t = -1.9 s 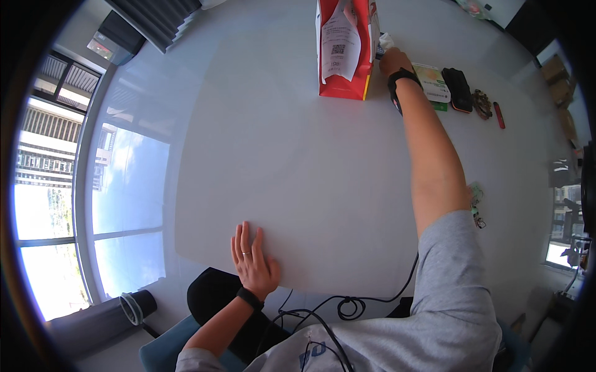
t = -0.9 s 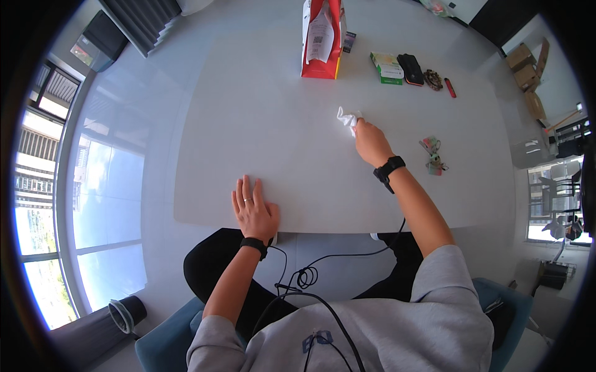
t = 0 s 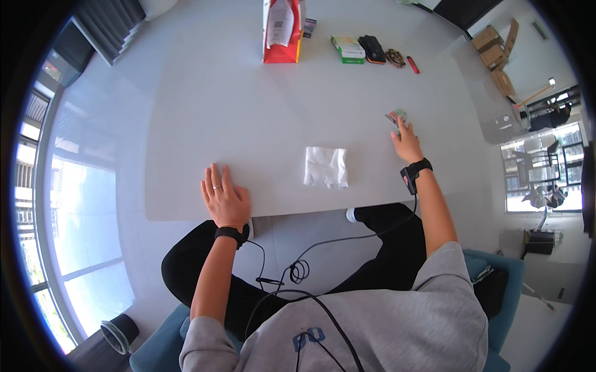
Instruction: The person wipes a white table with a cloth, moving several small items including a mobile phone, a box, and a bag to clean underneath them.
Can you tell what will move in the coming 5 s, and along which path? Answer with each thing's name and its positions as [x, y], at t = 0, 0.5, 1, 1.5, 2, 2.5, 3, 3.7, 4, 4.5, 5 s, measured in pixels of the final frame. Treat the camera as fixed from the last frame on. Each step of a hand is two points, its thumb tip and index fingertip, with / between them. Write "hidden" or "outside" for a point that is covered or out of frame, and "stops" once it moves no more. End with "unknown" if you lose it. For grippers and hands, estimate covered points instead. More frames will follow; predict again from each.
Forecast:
white cloth: [326, 167] [326, 167] [326, 167] [326, 167] [324, 165] [322, 189] [347, 261] [369, 297] [366, 298] [347, 309] [347, 311]
bunch of keys with charms: [398, 120] [327, 70] [313, 57] [314, 49] stops
right hand: [392, 135]/[399, 116] [328, 86]/[323, 68] [322, 79]/[323, 83] [324, 72]/[325, 72] [329, 215]/[323, 171] [330, 210]/[326, 197] [364, 263]/[360, 255] [380, 298]/[384, 285] [371, 299]/[372, 289] [353, 310]/[352, 303] [350, 311]/[347, 304]

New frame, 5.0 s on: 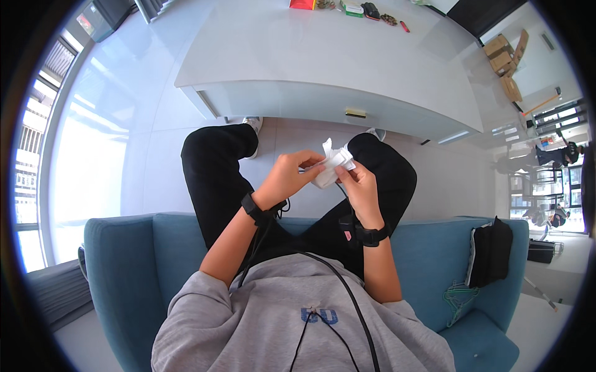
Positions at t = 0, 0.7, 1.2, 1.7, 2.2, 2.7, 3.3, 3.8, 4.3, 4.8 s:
white cloth: [333, 164] [322, 153] [327, 141] [321, 154] [318, 156] [314, 133] [307, 146] [313, 151] [411, 138] [427, 131]
left hand: [324, 172]/[322, 159] [294, 139]/[295, 132] [313, 136]/[319, 129] [308, 141]/[312, 118] [315, 152]/[316, 141] [303, 128]/[302, 123] [299, 125]/[289, 127] [298, 134]/[293, 132] [318, 114]/[311, 91] [329, 105]/[335, 67]
right hand: [337, 166]/[334, 167] [354, 161]/[343, 158] [320, 156]/[336, 116] [326, 154]/[324, 142] [332, 144]/[340, 128] [324, 142]/[313, 136] [313, 154]/[310, 141] [324, 158]/[319, 147] [418, 147]/[413, 141] [433, 137]/[428, 136]

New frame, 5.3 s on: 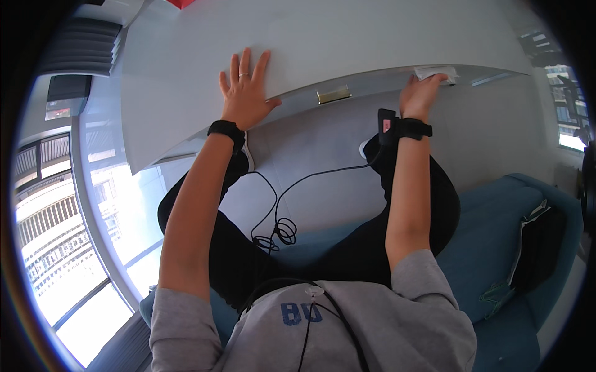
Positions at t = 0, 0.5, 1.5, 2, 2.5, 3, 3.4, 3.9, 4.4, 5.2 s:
white cloth: [436, 74] [351, 91] [338, 92] [336, 94] [431, 83] [367, 91] [419, 93] [404, 87] [356, 99] [381, 96]
right hand: [447, 76]/[429, 68] [368, 94]/[348, 82] [325, 100]/[338, 98] [334, 100]/[343, 98] [428, 81]/[441, 81] [367, 90]/[378, 85] [419, 90]/[429, 90] [406, 88]/[411, 85] [362, 93]/[362, 90] [381, 97]/[388, 92]

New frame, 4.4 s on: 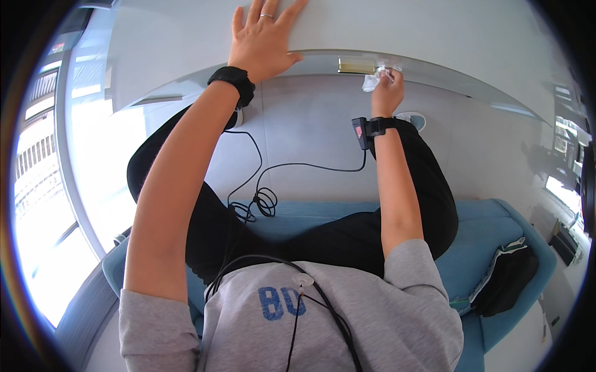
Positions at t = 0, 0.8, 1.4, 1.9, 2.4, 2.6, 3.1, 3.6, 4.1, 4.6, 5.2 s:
white cloth: [378, 78] [401, 82] [352, 103] [333, 165] [331, 181] [320, 176] [307, 175] [290, 172] [303, 185] [300, 177] [300, 178]
left hand: [295, 56]/outside [291, 58]/outside [298, 51]/[302, 3] [311, 157]/[312, 142] [304, 173]/[303, 160] [297, 176]/[295, 162] [293, 187]/[290, 167] [280, 173]/[276, 156] [292, 186]/[287, 167] [282, 177]/[275, 167] [281, 178]/[272, 167]
right hand: [387, 74]/[388, 71] [401, 83]/[409, 81] [357, 113]/[363, 96] [348, 174]/[353, 152] [327, 191]/[337, 168] [318, 191]/[332, 168] [308, 184]/[316, 161] [299, 183]/[307, 162] [305, 192]/[311, 165] [303, 187]/[308, 160] [305, 187]/[309, 162]

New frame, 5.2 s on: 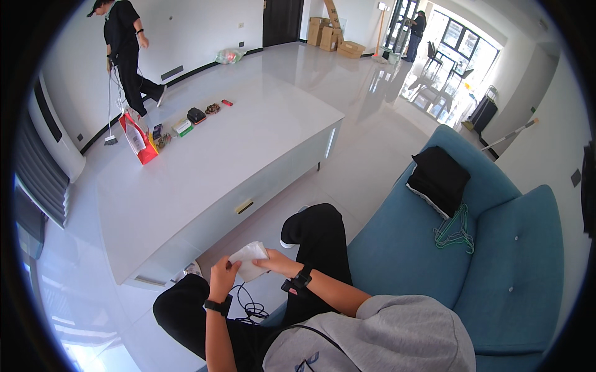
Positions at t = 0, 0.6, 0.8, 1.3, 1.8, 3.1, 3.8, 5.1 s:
white cloth: [249, 260] [262, 220] [252, 210] [260, 158] [249, 166] [277, 160] [284, 154] [280, 159]
left hand: [239, 263]/[232, 263] [222, 253]/[209, 240] [211, 243]/[195, 232] [198, 235]/[175, 205] [197, 237]/[179, 204] [204, 232]/[184, 199] [201, 235]/[181, 204] [192, 238]/[175, 205]
right hand: [253, 261]/[250, 255] [266, 221]/[266, 224] [256, 210]/[257, 213] [271, 163]/[264, 152] [251, 175]/[246, 163] [278, 163]/[289, 162] [280, 160]/[291, 158] [277, 163]/[281, 178]

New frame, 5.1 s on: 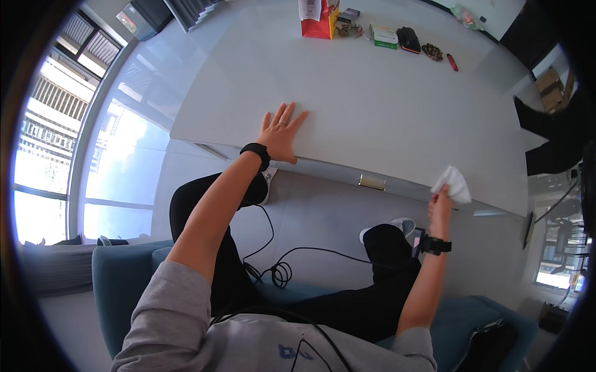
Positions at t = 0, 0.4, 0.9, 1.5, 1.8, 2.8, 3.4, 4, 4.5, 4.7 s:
white cloth: [453, 184] [442, 179] [425, 175] [441, 179] [437, 176] [430, 175] [432, 175] [440, 177] [454, 185] [430, 175]
right hand: [446, 183]/[433, 200] [437, 179]/[424, 195] [422, 178]/[410, 197] [440, 180]/[424, 195] [431, 177]/[418, 193] [426, 177]/[413, 192] [427, 178]/[412, 192] [435, 177]/[422, 192] [452, 185]/[437, 196] [427, 176]/[416, 194]

